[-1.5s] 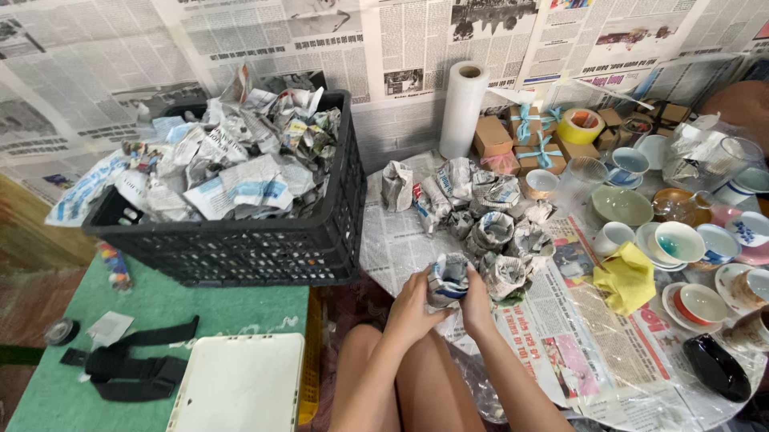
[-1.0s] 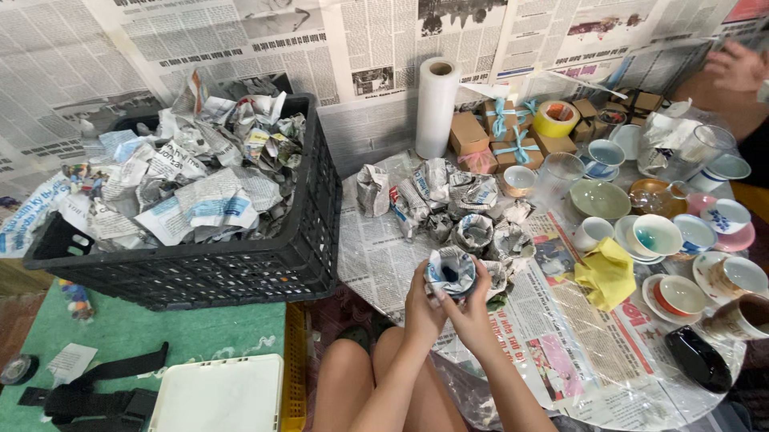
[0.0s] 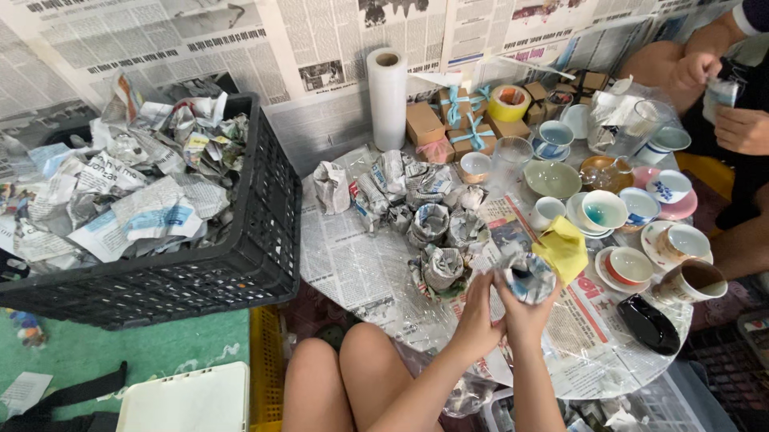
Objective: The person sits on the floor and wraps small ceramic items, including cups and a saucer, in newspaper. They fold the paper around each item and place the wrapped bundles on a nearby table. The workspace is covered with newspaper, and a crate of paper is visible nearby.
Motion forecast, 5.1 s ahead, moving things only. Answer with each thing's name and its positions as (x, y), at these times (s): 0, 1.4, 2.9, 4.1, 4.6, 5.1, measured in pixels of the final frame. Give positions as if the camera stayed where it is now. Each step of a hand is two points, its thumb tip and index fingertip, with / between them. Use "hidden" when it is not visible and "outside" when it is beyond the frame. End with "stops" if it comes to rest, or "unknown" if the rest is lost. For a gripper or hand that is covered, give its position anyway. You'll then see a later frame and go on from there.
newspaper-wrapped cup: (527, 277) (501, 211) stops
glossy black ceramic dish: (649, 324) (649, 324) (369, 301) (336, 254) (329, 267) (329, 267)
newspaper sheet with blue stripe and red headline: (102, 235) (102, 235) (102, 235) (102, 235) (97, 227) (131, 225)
left hand: (508, 316)/(488, 272) (481, 313)/(482, 303) (351, 297)/(367, 308) (275, 283)/(274, 265) (130, 240)/(64, 217) (117, 241)/(69, 220)
right hand: (498, 280)/(542, 265) (537, 238)/(534, 236) (393, 316)/(399, 294) (335, 261)/(347, 242) (165, 240)/(149, 175) (183, 213)/(196, 183)

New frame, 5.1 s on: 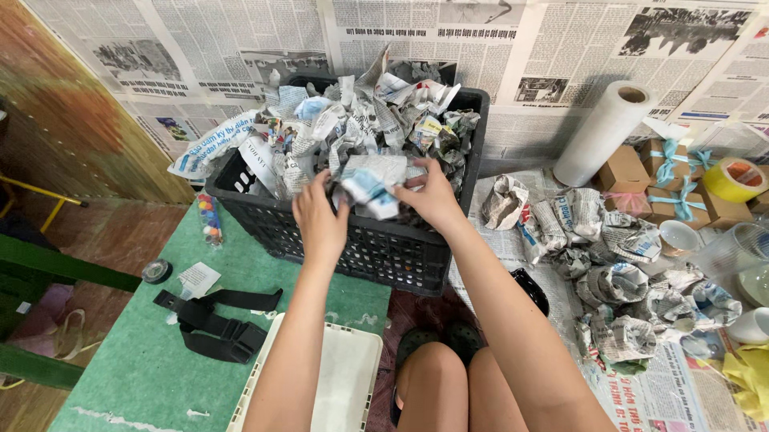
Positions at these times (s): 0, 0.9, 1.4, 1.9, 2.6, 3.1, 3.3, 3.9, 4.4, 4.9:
newspaper sheet with blue stripe and red headline: (358, 190) (378, 208) (381, 236) (341, 221) (363, 246) (452, 335) (475, 341) (501, 358) (489, 378) (466, 351)
crumpled newspaper piece with blue patch: (382, 178) (432, 200) (401, 186) (460, 186) (415, 179) stops
left hand: (346, 201)/(323, 170) (357, 225)/(359, 202) (376, 251)/(378, 254) (333, 242)/(351, 243) (355, 292)/(362, 293) (421, 345)/(426, 335) (423, 343)/(435, 339) (485, 375)/(481, 367) (485, 400)/(485, 383) (423, 371)/(421, 357)
right hand: (400, 192)/(416, 167) (453, 207)/(435, 171) (407, 265)/(413, 207) (497, 233)/(497, 224) (471, 221)/(491, 187) (488, 342)/(492, 302) (530, 352)/(515, 327) (534, 364)/(526, 348) (515, 386)/(508, 366) (566, 387)/(572, 370)

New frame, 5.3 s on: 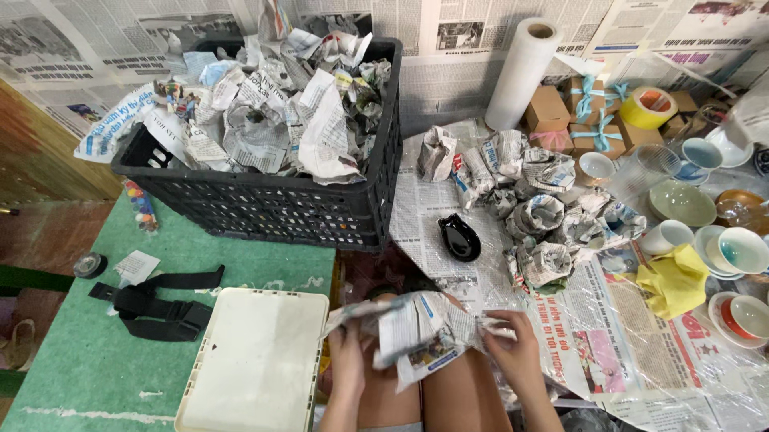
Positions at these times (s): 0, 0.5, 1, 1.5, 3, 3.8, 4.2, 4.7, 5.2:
glossy black ceramic dish: (459, 238) (459, 238) (459, 238) (459, 238) (491, 226) (425, 329) (416, 350) (431, 361) (428, 366)
newspaper sheet with blue stripe and red headline: (418, 332) (390, 311) (409, 338) (411, 316) (415, 313) (414, 358) (419, 375) (440, 371) (433, 381)
left hand: (352, 322)/(351, 312) (354, 317)/(347, 303) (357, 309)/(347, 295) (366, 306)/(346, 280) (475, 373)/(471, 327) (372, 351)/(331, 326) (348, 349)/(345, 349) (417, 378)/(415, 352) (411, 369)/(413, 357)
right hand: (484, 331)/(491, 314) (424, 334)/(444, 311) (465, 317)/(458, 313) (461, 333)/(471, 333) (503, 251)/(493, 260) (453, 330)/(459, 343) (442, 343)/(453, 346) (455, 326)/(477, 306) (439, 335)/(422, 313)

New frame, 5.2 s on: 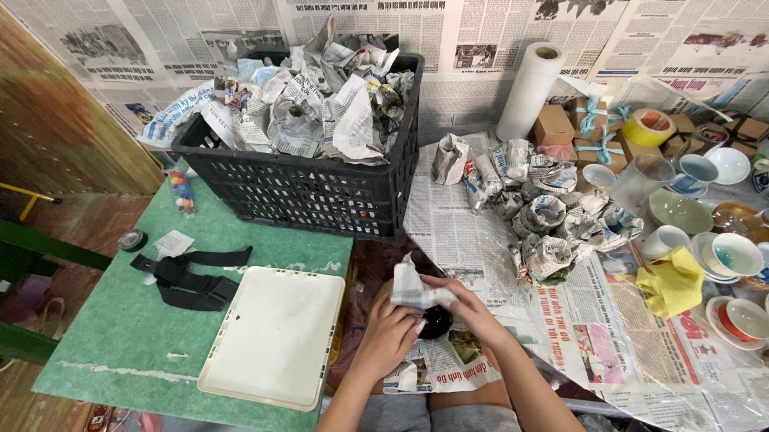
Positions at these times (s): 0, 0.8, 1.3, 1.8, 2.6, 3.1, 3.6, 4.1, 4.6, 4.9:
newspaper sheet with blue stripe and red headline: (437, 342) (436, 349) (435, 351) (436, 321) (427, 316) (410, 318) (414, 309) (418, 312) (438, 321) (440, 323)
left hand: (419, 328)/(420, 321) (392, 320)/(396, 312) (393, 365)/(387, 313) (411, 306)/(407, 295) (414, 316)/(411, 298) (407, 337)/(406, 319) (416, 324)/(403, 312) (402, 297)/(408, 286) (438, 312)/(426, 308) (420, 303)/(425, 320)
right hand: (445, 300)/(431, 284) (439, 316)/(426, 318) (447, 321)/(430, 315) (456, 309)/(442, 297) (435, 316)/(436, 310) (419, 327)/(419, 314) (411, 336)/(416, 310) (429, 324)/(427, 304) (442, 323)/(442, 304) (443, 326)/(444, 308)

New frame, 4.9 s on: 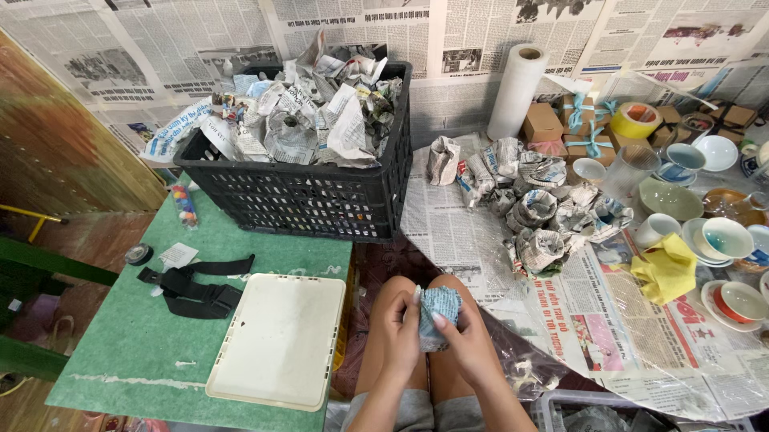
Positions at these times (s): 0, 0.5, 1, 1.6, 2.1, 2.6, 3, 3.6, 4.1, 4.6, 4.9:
left hand: (416, 296)/(422, 312) (421, 301)/(434, 306) (425, 312)/(428, 294) (414, 299)/(428, 294) (413, 290)/(417, 280) (418, 297)/(426, 277) (420, 290)/(428, 286) (422, 300)/(424, 292) (433, 318)/(425, 292) (432, 307)/(419, 292) (432, 308)/(416, 296)
right hand: (440, 318)/(441, 302) (446, 318)/(452, 313) (432, 339)/(454, 332) (439, 362)/(432, 334) (428, 322)/(426, 299) (431, 325)/(423, 317) (429, 323)/(420, 315) (427, 323)/(429, 310) (433, 327)/(436, 312) (434, 326)/(440, 298) (439, 318)/(449, 280)

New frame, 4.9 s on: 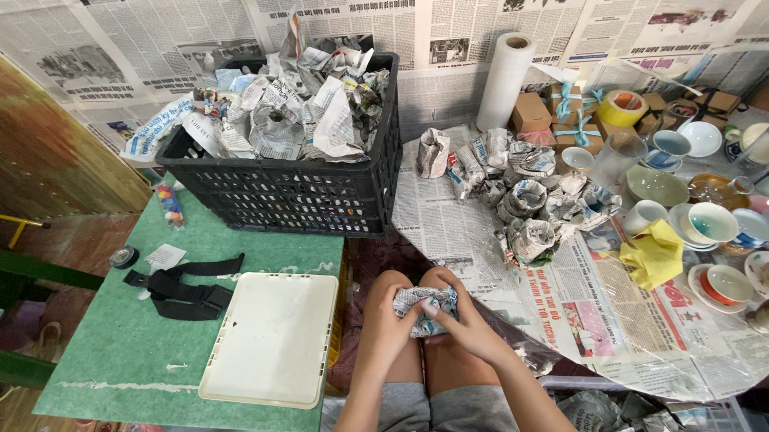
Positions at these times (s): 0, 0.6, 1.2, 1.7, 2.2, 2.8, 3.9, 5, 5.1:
newspaper sheet with blue stripe and red headline: (425, 308) (433, 311) (434, 311) (434, 311) (432, 308) (454, 290) (586, 258) (571, 251) (571, 251)
small white ceramic cup: (644, 217) (644, 217) (644, 217) (644, 217) (644, 217) (644, 217) (644, 217) (633, 211) (630, 209)
left hand: (424, 302)/(408, 290) (419, 298)/(422, 289) (427, 301)/(426, 287) (440, 327)/(422, 289) (424, 292)/(422, 284) (439, 278)/(438, 261) (511, 281)/(496, 263) (539, 294)/(536, 292) (540, 292)/(541, 295)
right hand: (432, 311)/(440, 272) (434, 322)/(439, 292) (441, 305)/(436, 295) (441, 303)/(439, 297) (442, 301)/(437, 289) (464, 298)/(461, 289) (592, 272)/(598, 281) (612, 219)/(623, 215) (616, 218)/(618, 217)

